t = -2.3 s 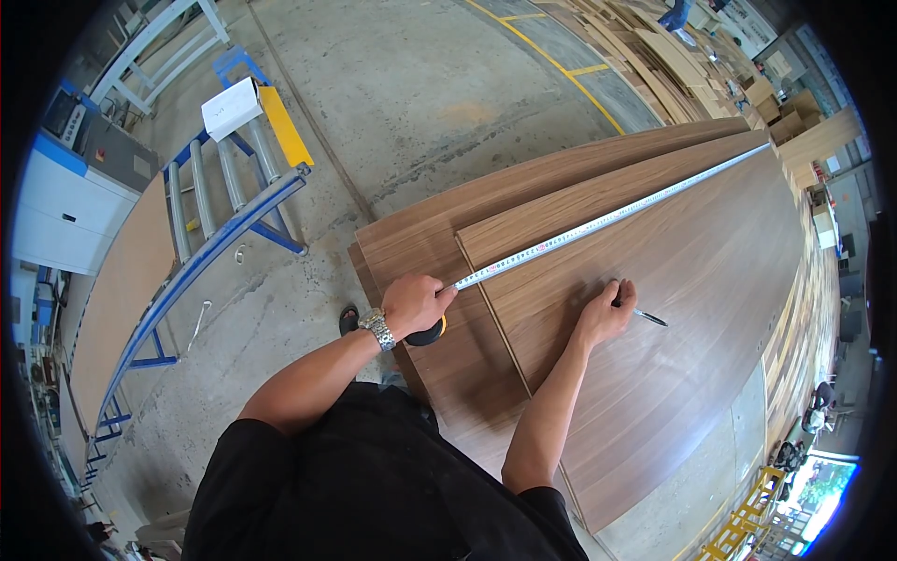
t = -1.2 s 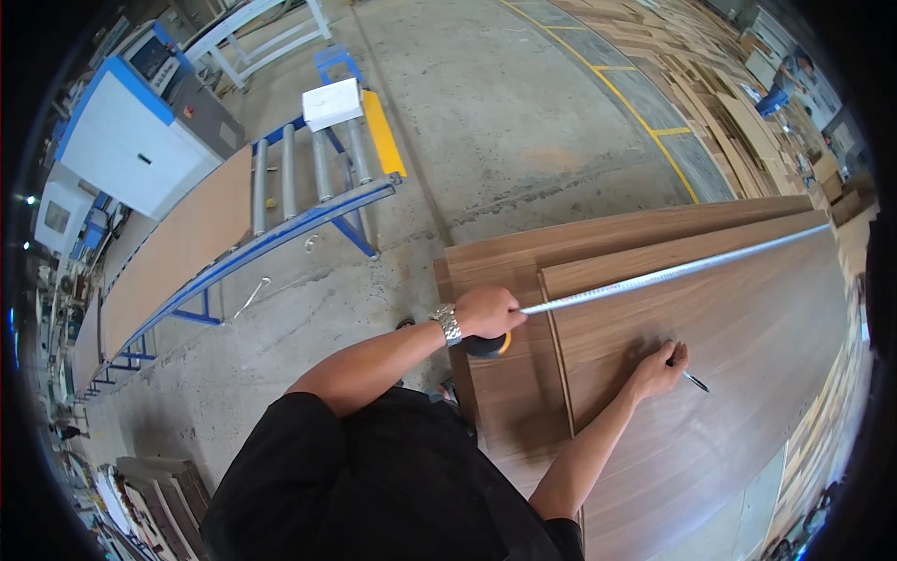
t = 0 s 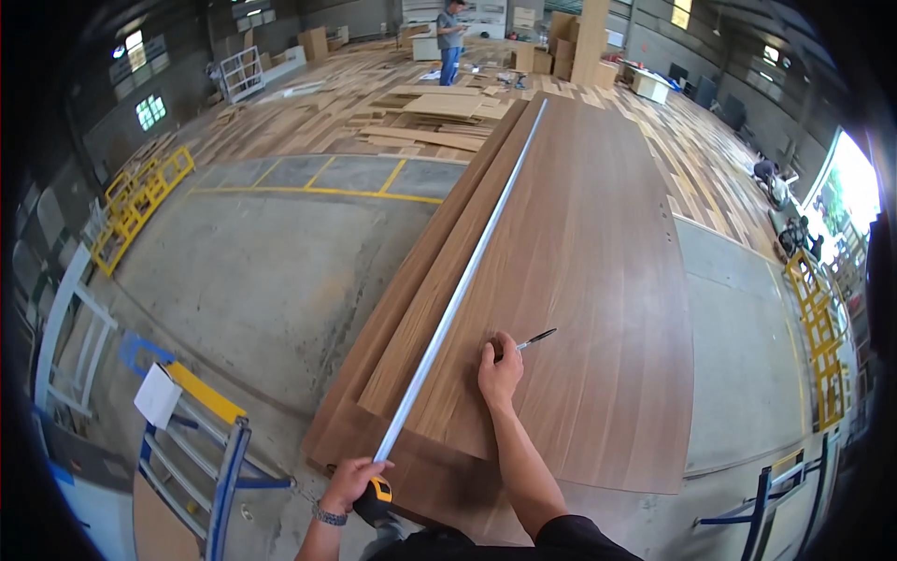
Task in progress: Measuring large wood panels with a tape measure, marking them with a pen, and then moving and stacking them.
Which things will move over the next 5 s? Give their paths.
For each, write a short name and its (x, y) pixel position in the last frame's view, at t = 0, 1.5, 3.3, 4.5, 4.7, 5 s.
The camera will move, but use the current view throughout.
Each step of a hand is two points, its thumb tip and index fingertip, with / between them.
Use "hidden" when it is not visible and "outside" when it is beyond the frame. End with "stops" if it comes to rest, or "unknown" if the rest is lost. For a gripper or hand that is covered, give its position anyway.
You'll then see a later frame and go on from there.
black and yellow tape measure: (373, 498) (459, 499) hidden hidden hidden hidden
black and white pen: (530, 341) (505, 389) hidden hidden hidden hidden
left hand: (381, 465)/(390, 469) (455, 499)/(437, 480) unknown
right hand: (491, 346)/(500, 336) (464, 397)/(474, 376) unknown

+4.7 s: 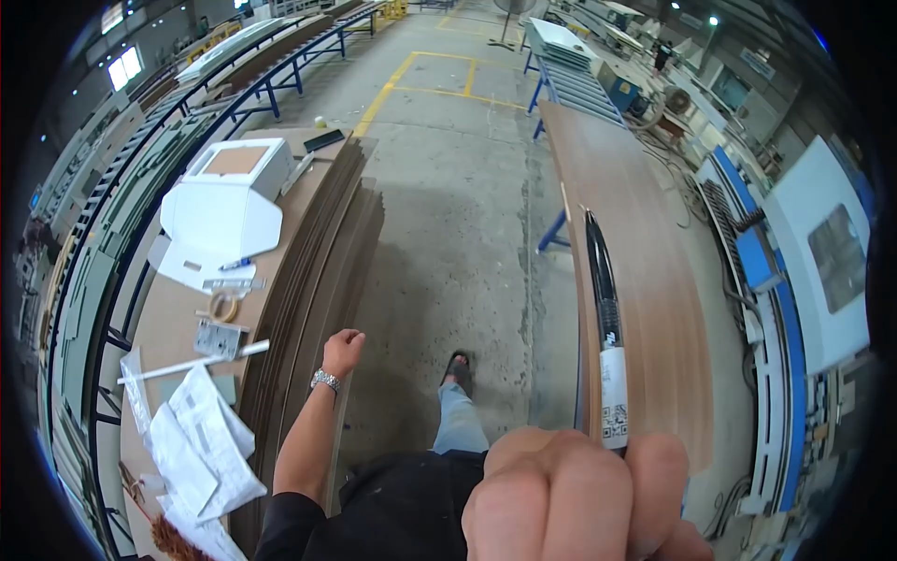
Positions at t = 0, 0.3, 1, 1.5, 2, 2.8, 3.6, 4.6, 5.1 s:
black and white pen: (608, 337) (547, 31) (475, 11) (443, 20) (418, 14) outside outside outside outside
left hand: (359, 339)/(357, 341) (369, 345)/(360, 349) (417, 133)/(413, 141) (392, 129)/(392, 136) (383, 109)/(385, 112) (346, 75)/(348, 77) (299, 50)/(300, 52) stops
right hand: (737, 546)/(648, 556) (595, 39)/(571, 49) (478, 10)/(475, 17) (432, 24)/(435, 21) (409, 19)/(411, 16) outside/(369, 0) outside outside outside

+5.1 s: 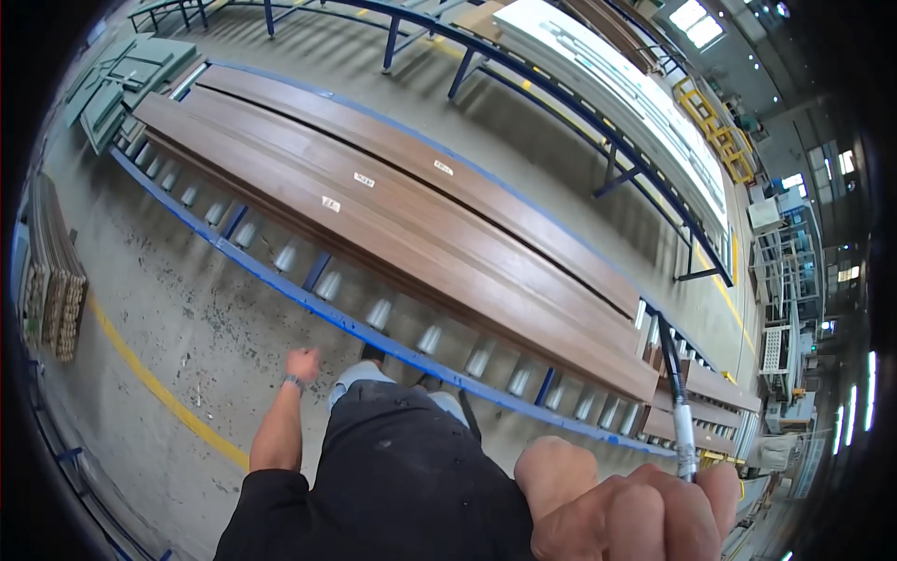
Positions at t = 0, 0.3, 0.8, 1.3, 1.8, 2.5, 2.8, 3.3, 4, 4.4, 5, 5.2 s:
black and white pen: (678, 400) (703, 381) (762, 379) (748, 362) (737, 364) (765, 396) (761, 393) (714, 350) (637, 335) (609, 328) (624, 340) (623, 337)
left hand: (323, 348)/(323, 354) (324, 373)/(323, 378) (351, 360)/(348, 364) (358, 375)/(353, 380) (362, 369)/(355, 374) (363, 378)/(357, 380) (363, 377)/(358, 382) (364, 379)/(359, 382) (399, 358)/(393, 358) (551, 342)/(550, 324) (601, 404)/(609, 365) (589, 392)/(595, 366)
right hand: outside (780, 473)/(756, 492) (788, 426)/(782, 439) (769, 430)/(752, 422) (762, 432)/(738, 436) (766, 467)/(743, 466) (757, 471)/(736, 470) (735, 399)/(709, 407) (651, 330)/(634, 333) (627, 322)/(608, 322) (634, 342)/(623, 326) (619, 333)/(623, 320)

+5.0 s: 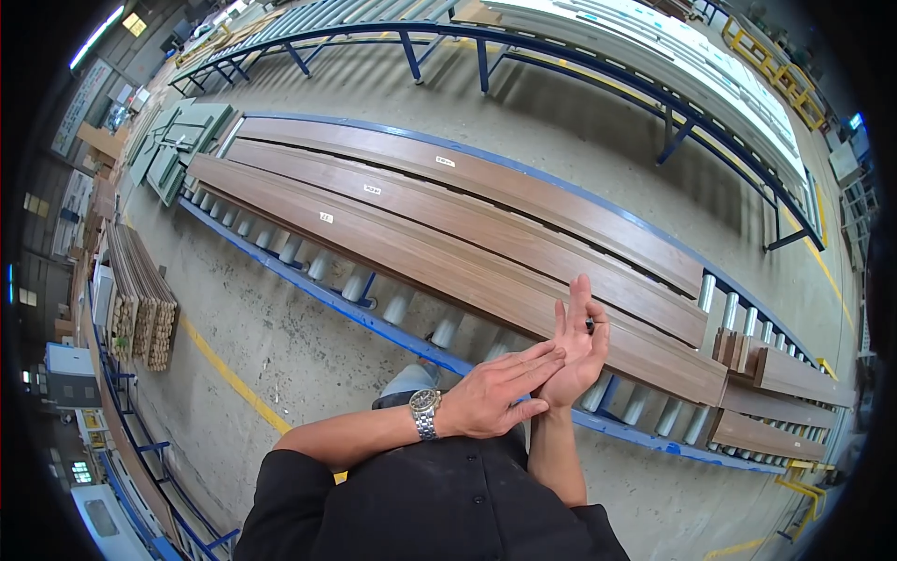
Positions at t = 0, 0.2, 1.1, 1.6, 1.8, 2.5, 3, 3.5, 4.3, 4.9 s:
black and white pen: (590, 324) (592, 319) (555, 275) (524, 357) (528, 388) (557, 394) (523, 373) (498, 376) (473, 134) hidden
long brown plank with short label: (390, 244) (390, 244) (371, 233) (353, 281) (356, 303) (384, 339) (372, 319) (370, 307) (379, 322) (363, 265)
left hand: (546, 411)/(560, 359) (533, 393)/(544, 359) (359, 266)/(366, 275) (303, 257)/(324, 262) (300, 278)/(323, 280) (323, 323)/(348, 320) (318, 306)/(340, 308) (337, 292)/(341, 310) (352, 305)/(360, 313) (399, 192)/(401, 193)
right hand: (603, 326)/(588, 305) (581, 314)/(590, 296) (523, 336)/(536, 272) (488, 399)/(504, 345) (493, 427)/(512, 374) (531, 437)/(542, 385) (500, 412)/(515, 363) (466, 401)/(485, 367) (483, 154)/(478, 139) (350, 38)/(377, 16)

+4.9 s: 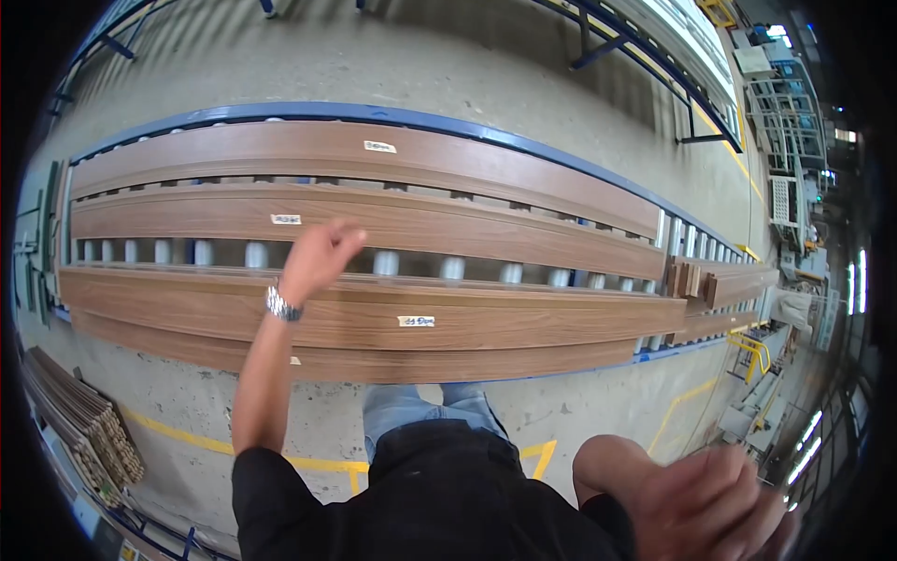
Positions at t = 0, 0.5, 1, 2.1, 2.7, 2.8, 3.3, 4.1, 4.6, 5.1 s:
long brown plank with white label: (346, 220) (346, 220) (350, 220) (350, 195) (349, 202) (380, 213) (393, 392) (371, 510) (293, 543) (219, 556)
left hand: (359, 237)/(352, 227) (351, 197)/(351, 203) (286, 214)/(279, 254) (296, 191)/(295, 206) (274, 190)/(271, 189) (296, 189)/(294, 187) (303, 406)/(306, 402) outside/(353, 538) outside outside
right hand: (758, 557)/(800, 512) (763, 429)/(770, 452) unknown

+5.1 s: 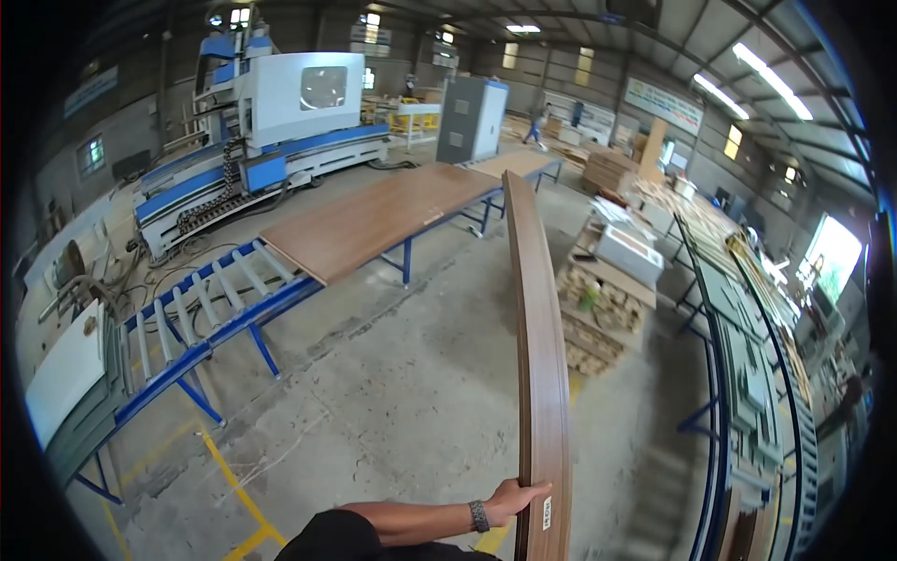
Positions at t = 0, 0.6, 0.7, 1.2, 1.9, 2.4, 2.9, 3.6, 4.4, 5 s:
long brown plank with white label: (547, 530) (502, 322) (499, 300) (513, 226) (543, 189) (563, 177) (573, 167) (583, 158) (587, 152) (587, 147)
left hand: (550, 487)/(539, 488) (490, 281)/(490, 289) (489, 262)/(488, 270) (505, 203)/(504, 209) (539, 183)/(538, 189) (560, 174)/(558, 182) (571, 165)/(571, 171) (581, 157)/(580, 161) (585, 149)/(584, 151) (585, 144)/(585, 146)
right hand: outside (534, 355)/(533, 382) (530, 332)/(528, 357) (536, 242)/(534, 258) (555, 188)/(554, 199) (570, 172)/(569, 179) (578, 163)/(576, 169) (588, 155)/(587, 160) (592, 153)/(592, 157) (592, 148)/(591, 151)

